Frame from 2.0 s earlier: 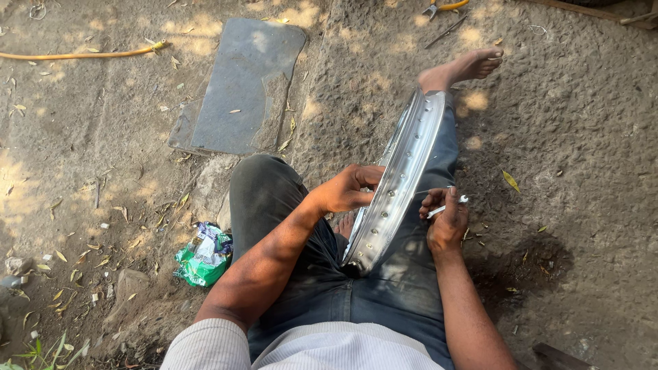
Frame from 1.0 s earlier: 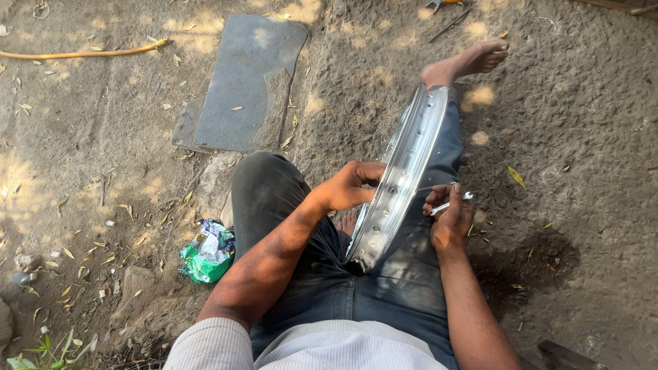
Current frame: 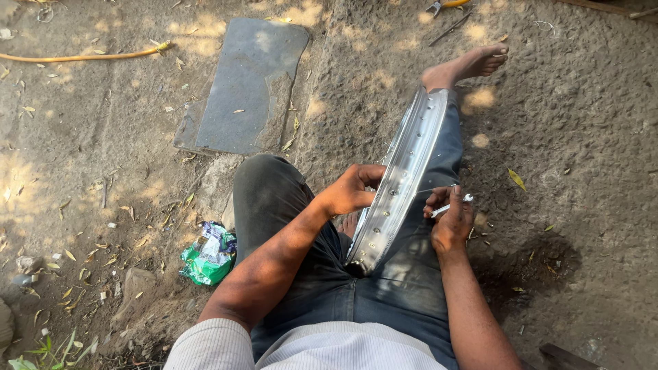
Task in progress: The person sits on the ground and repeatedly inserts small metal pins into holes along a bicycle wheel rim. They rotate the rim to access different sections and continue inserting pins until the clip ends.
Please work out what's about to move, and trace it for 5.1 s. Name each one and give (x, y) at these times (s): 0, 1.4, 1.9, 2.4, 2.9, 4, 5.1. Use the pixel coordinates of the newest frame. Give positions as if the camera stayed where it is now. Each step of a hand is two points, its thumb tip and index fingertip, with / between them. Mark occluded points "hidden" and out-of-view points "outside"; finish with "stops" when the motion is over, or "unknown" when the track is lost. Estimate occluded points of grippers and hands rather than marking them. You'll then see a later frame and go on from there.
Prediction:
small silver wrench: (451, 206) (462, 203) (419, 212) (414, 208) hidden hidden hidden
right hand: (459, 186)/(438, 194) (449, 190)/(437, 192) (395, 202)/(404, 187) (390, 196)/(398, 188) stops

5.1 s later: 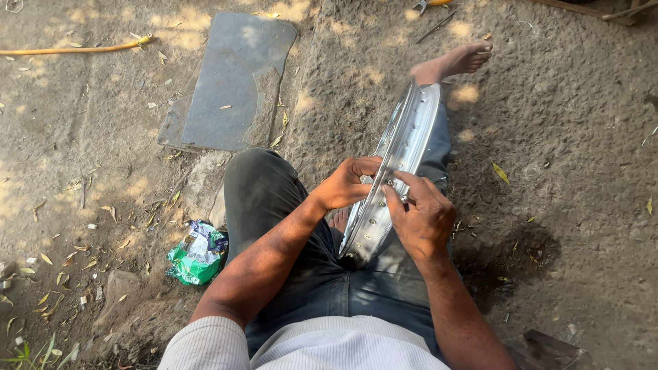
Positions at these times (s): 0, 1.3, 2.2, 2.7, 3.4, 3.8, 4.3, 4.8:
silver spoked wheel rim: (392, 175) (393, 175) (380, 180) (398, 187) (408, 185) (395, 180) (389, 169) (384, 176)
small silver wrench: hidden hidden hidden (466, 248) (463, 245) (477, 207) hidden hidden
left hand: (387, 191)/(395, 179) (381, 196)/(371, 198) (381, 173)/(388, 179) (390, 182)/(400, 188) (401, 179)/(409, 174) (389, 168)/(394, 172) (383, 166)/(387, 166) (380, 171)/(388, 176)
right hand: (388, 189)/(397, 178) (455, 225)/(458, 228) (447, 240)/(452, 241) (455, 241)/(459, 241) (453, 239)/(458, 239) (476, 213)/(478, 208) (407, 182)/(404, 174) (407, 182)/(407, 173)

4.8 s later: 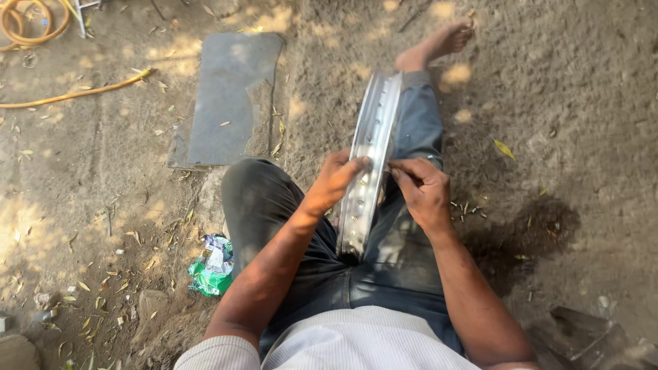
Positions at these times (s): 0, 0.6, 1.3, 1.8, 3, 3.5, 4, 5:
small silver wrench: hidden (393, 176) (406, 148) hidden hidden hidden (402, 197) (408, 162)
right hand: (392, 167)/(390, 158) (389, 178)/(387, 173) (394, 150)/(388, 150) (380, 127)/(369, 140) (413, 131)/(404, 153) (384, 135)/(383, 132) (384, 190)/(390, 187) (410, 163)/(409, 157)

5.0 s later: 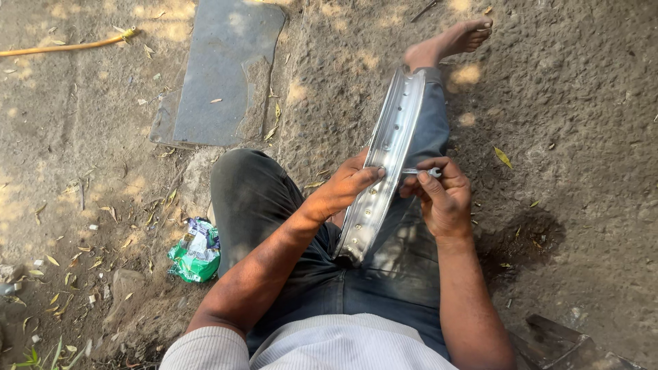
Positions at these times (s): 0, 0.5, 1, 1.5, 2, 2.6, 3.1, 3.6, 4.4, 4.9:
small silver wrench: (423, 172) (424, 153) (425, 161) (425, 169) (421, 177) (415, 186) (416, 180) (417, 174) (414, 179) (412, 182)
right hand: (425, 173)/(423, 167) (415, 154)/(407, 149) (397, 140)/(398, 131) (414, 167)/(422, 160) (407, 124)/(381, 123) (414, 183)/(417, 181) (398, 135)/(390, 140) (417, 169)/(418, 172) (403, 132)/(392, 134) (412, 184)/(417, 184)

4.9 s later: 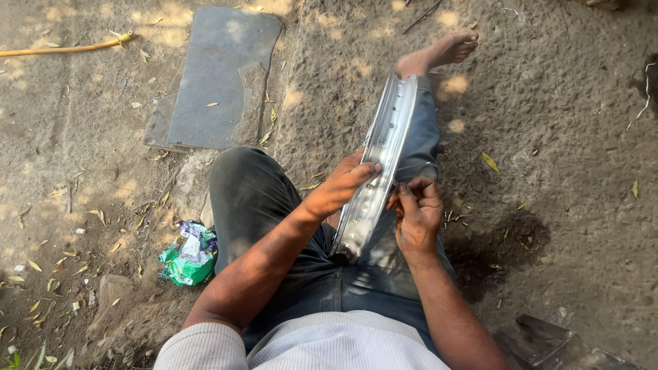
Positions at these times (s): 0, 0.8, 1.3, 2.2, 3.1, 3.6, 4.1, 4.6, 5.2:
small silver wrench: (403, 186) (404, 191) (412, 172) (409, 143) (407, 185) (405, 175) hidden hidden hidden
right hand: (403, 188)/(407, 188) (401, 191)/(405, 190) (403, 165)/(408, 157) (399, 146)/(401, 134) (402, 180)/(407, 173) (403, 171)/(409, 170) (389, 142)/(376, 142) (399, 191)/(409, 192) (399, 156)/(401, 157)

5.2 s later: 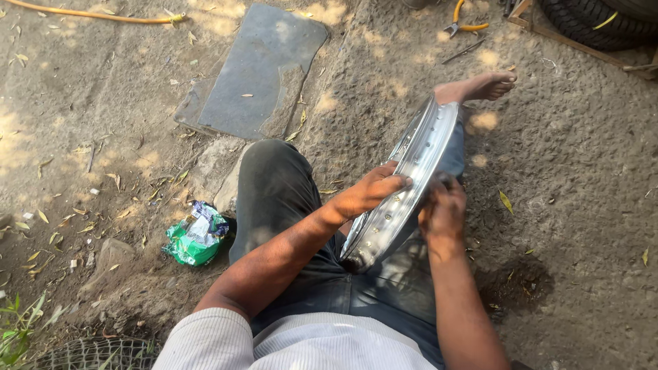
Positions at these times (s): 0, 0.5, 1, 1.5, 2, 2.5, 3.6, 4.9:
small silver wrench: hidden (454, 197) (429, 184) stops
left hand: (400, 187)/(414, 179) (409, 186)/(416, 190) (382, 163)/(397, 181) (406, 192)/(412, 187) (402, 191)/(409, 189) (404, 192)/(413, 182) stops
right hand: (431, 175)/(432, 177) (444, 192)/(448, 191) (447, 182)/(437, 183) (443, 184)/(434, 185) stops

